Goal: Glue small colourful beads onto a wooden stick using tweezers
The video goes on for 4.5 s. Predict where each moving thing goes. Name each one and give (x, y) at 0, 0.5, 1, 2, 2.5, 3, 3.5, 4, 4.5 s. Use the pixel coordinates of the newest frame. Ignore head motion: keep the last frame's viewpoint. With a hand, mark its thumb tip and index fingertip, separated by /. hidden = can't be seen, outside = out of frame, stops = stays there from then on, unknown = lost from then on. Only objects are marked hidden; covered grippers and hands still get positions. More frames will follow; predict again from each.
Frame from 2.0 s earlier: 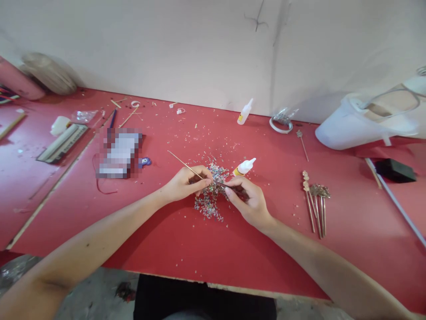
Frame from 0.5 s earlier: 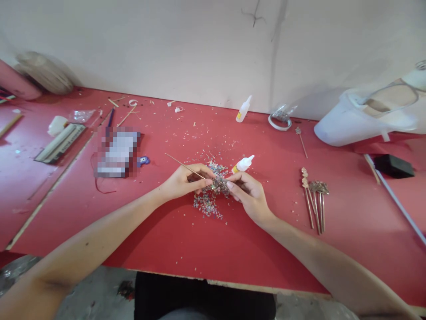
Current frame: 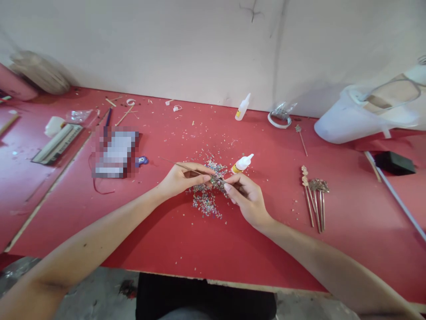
thin golden hairpin stick with ornamental head: (198, 172) (199, 172) (200, 159) (208, 161) (203, 160) (197, 159) stops
left hand: (211, 179)/(214, 173) (211, 178)/(212, 169) (210, 175)/(213, 167) (210, 174)/(210, 171) (209, 173)/(206, 170) stops

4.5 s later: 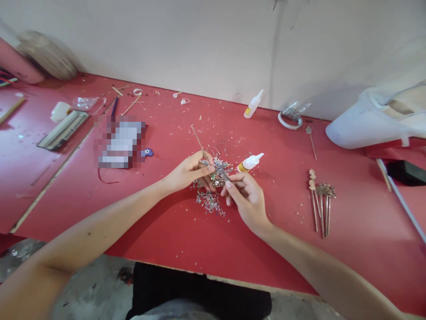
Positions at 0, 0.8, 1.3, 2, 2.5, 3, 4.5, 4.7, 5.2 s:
thin golden hairpin stick with ornamental head: (206, 156) (206, 146) (202, 138) (209, 146) (210, 146) (209, 144) (203, 158) (205, 157) (211, 161)
left hand: (217, 168)/(211, 165) (214, 165)/(216, 161) (205, 151)/(205, 153) (209, 158)/(208, 161) (209, 159)/(209, 160) (210, 158)/(207, 162) (219, 170)/(214, 172) (218, 170)/(217, 172) (220, 173)/(220, 178)

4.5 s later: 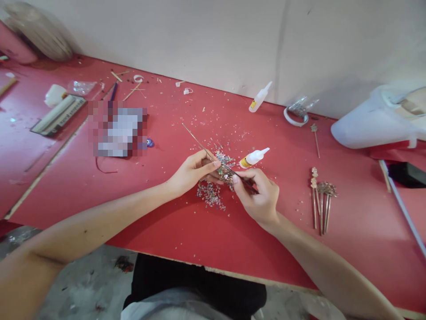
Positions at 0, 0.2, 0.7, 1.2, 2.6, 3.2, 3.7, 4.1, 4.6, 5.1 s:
thin golden hairpin stick with ornamental head: (206, 150) (208, 150) (214, 154) (210, 148) (197, 134) stops
left hand: (222, 163)/(216, 165) (221, 163)/(220, 165) (223, 167)/(222, 172) (220, 161)/(218, 167) (208, 146)/(207, 150) stops
right hand: (236, 177)/(236, 178) (237, 177)/(237, 177) (236, 178)/(236, 177) (237, 177)/(237, 177) (239, 186)/(240, 186) (241, 186)/(240, 186) (239, 185)/(238, 186) (241, 186)/(240, 186) stops

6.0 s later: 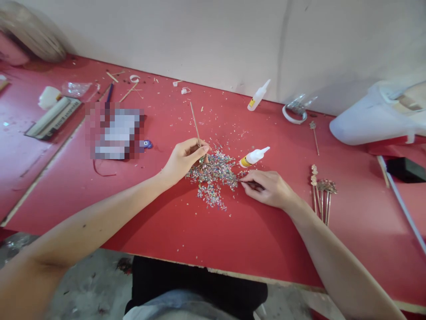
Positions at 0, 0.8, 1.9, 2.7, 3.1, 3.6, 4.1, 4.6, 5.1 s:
thin golden hairpin stick with ornamental head: (198, 134) (198, 134) (216, 153) (218, 162) (215, 159) (216, 156) (217, 157) (213, 154) (211, 145)
left hand: (209, 148)/(208, 153) (210, 148)/(208, 153) (226, 178)/(227, 176) (224, 178)/(228, 177) (223, 177)/(224, 176) (225, 182)/(223, 182) (225, 183)/(223, 183) (226, 178)/(225, 174) (221, 161)/(224, 167)
right hand: (246, 184)/(243, 184) (247, 184)/(244, 185) (239, 179)/(246, 185) (237, 181)/(243, 185) (238, 180)/(243, 184) (238, 185)/(241, 186) (238, 186)/(240, 188) (241, 181)/(244, 185) (243, 178)/(245, 183)

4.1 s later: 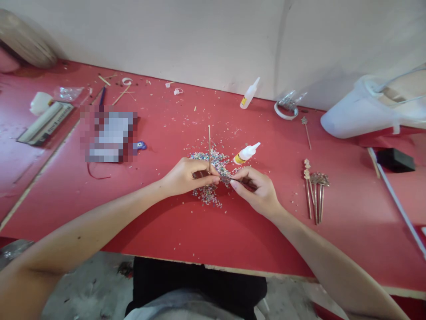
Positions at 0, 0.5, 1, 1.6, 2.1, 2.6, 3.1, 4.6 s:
thin golden hairpin stick with ornamental head: (210, 155) (206, 152) (204, 144) (208, 154) (218, 166) (219, 167) (216, 169) (215, 149)
dark metal tweezers: (238, 180) (241, 177) (242, 175) (239, 180) (234, 186) (231, 185) (234, 182) (238, 196)
left hand: (219, 180)/(217, 181) (220, 175)/(219, 171) (214, 158)/(218, 165) (216, 161)/(219, 169) (222, 174)/(223, 177) (223, 175)/(225, 173) (221, 172)/(223, 162) (213, 165)/(212, 166)
right hand: (232, 183)/(234, 184) (234, 177)/(238, 182) (236, 174)/(239, 179) (232, 180)/(236, 184) (226, 187)/(230, 190) (224, 186)/(230, 190) (228, 182)/(233, 186) (237, 201)/(237, 203)

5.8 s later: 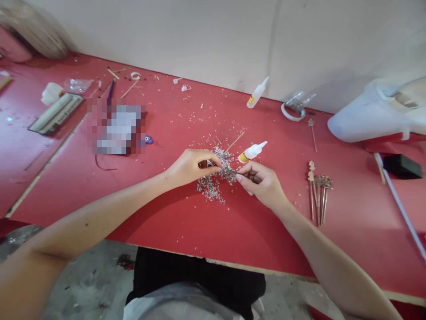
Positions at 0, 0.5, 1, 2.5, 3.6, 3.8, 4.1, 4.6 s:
thin golden hairpin stick with ornamental head: (227, 149) (229, 152) (216, 143) (214, 140) (216, 141) (223, 144) (226, 145) (218, 140)
dark metal tweezers: (245, 175) (241, 175) (241, 176) (230, 182) (235, 176) (242, 171) stops
left hand: (222, 169)/(221, 168) (224, 173)/(222, 171) (216, 159)/(213, 158) (214, 156)/(212, 155) (216, 157)/(215, 157) (220, 165)/(220, 163) (223, 167)/(221, 166) (216, 159)/(216, 158)
right hand: (235, 177)/(241, 179) (232, 175)/(238, 179) (233, 177)/(236, 178) (226, 184)/(225, 183) (229, 177)/(230, 180) (235, 171)/(237, 175) (233, 171)/(236, 176) (233, 173)/(233, 174)

